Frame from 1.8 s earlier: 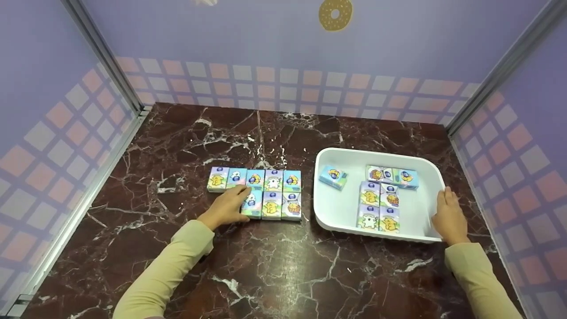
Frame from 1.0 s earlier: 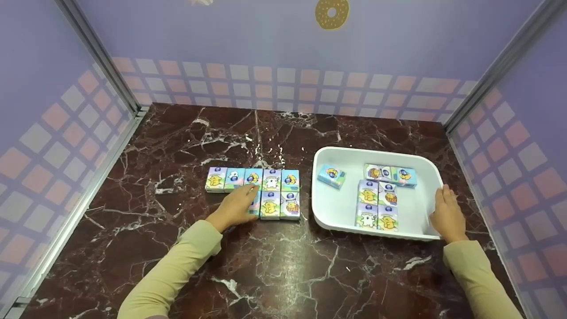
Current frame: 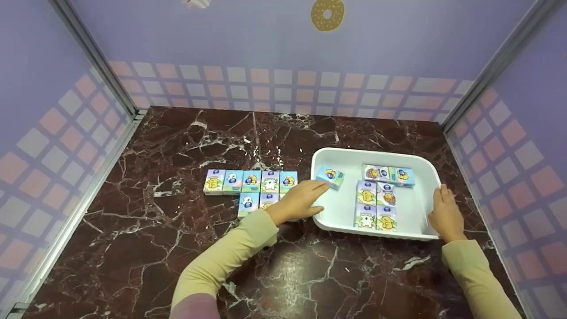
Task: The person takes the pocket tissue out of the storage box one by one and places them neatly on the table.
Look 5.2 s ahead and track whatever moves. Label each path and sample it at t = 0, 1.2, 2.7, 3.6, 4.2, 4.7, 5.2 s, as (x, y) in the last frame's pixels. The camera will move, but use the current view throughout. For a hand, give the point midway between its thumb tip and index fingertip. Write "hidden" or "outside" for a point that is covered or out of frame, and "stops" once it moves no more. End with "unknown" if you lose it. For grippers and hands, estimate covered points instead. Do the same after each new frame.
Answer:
purple tissue pack with white cartoon animal: (365, 216) (366, 217) (357, 210) (295, 187) (249, 191) (230, 198) (228, 203)
left hand: (324, 193) (358, 212) (347, 206) (288, 186) (242, 189) (221, 195) (219, 199)

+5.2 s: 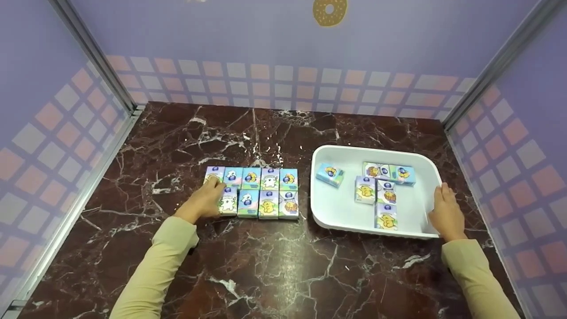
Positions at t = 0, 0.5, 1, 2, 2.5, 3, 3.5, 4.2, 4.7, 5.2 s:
left hand: (219, 197) (221, 193) (212, 199) (293, 165) (322, 166) (330, 168) (329, 168) (332, 173) (331, 174) (338, 178)

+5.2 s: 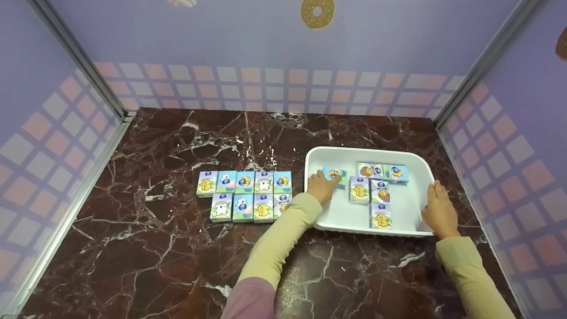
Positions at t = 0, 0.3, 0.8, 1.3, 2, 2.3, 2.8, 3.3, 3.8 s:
blue tissue pack with yellow cartoon: (334, 176) (339, 181) (348, 192) (353, 193) (347, 198) (346, 206) (341, 206) (336, 204) (322, 191)
purple tissue pack with yellow cartoon: (359, 189) (360, 189) (371, 193) stops
left hand: (332, 179) (333, 185) (328, 198) (343, 191) (334, 195) (337, 196) (334, 206) (324, 206) (313, 189)

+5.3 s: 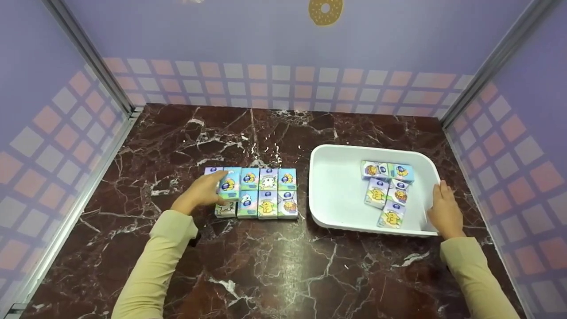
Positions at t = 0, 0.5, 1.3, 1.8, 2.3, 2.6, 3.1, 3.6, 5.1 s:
blue tissue pack with yellow cartoon: (229, 185) (205, 198) (207, 204) stops
left hand: (224, 183) (199, 194) (201, 199) (219, 190) (266, 191) (296, 193) (328, 193) (348, 193) (384, 209)

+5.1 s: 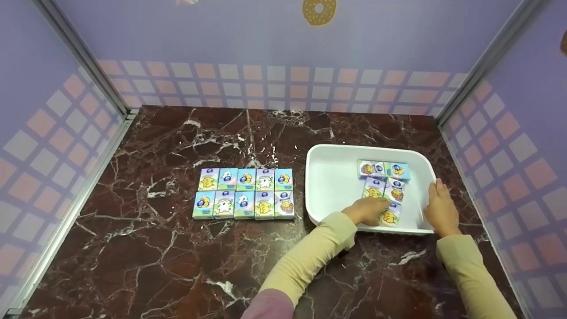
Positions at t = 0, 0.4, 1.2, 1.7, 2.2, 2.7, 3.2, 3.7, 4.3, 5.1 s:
purple tissue pack with yellow cartoon: (390, 214) (390, 214) (389, 215) (389, 214) (385, 214) (374, 210) (349, 196) (323, 194) (291, 210) (284, 231)
left hand: (380, 208) (382, 210) (383, 209) (385, 209) (379, 209) (363, 205) (340, 194) (317, 192) (287, 208) (279, 228)

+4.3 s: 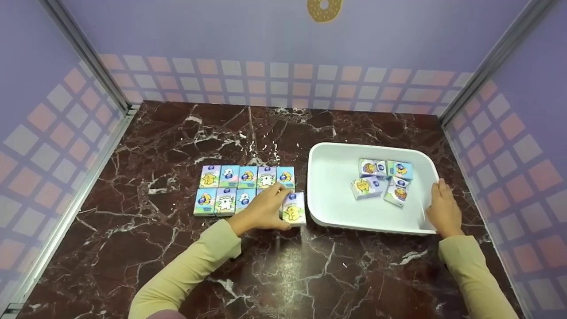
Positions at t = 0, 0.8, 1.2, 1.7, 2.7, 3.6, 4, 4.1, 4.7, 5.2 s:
purple tissue pack with yellow cartoon: (293, 209) (286, 229) (288, 230) (288, 234) (288, 234) (288, 234) hidden hidden hidden hidden
left hand: (289, 207) (280, 226) (281, 228) (299, 211) (332, 189) (350, 187) (352, 188) (352, 189) (351, 192) (351, 203)

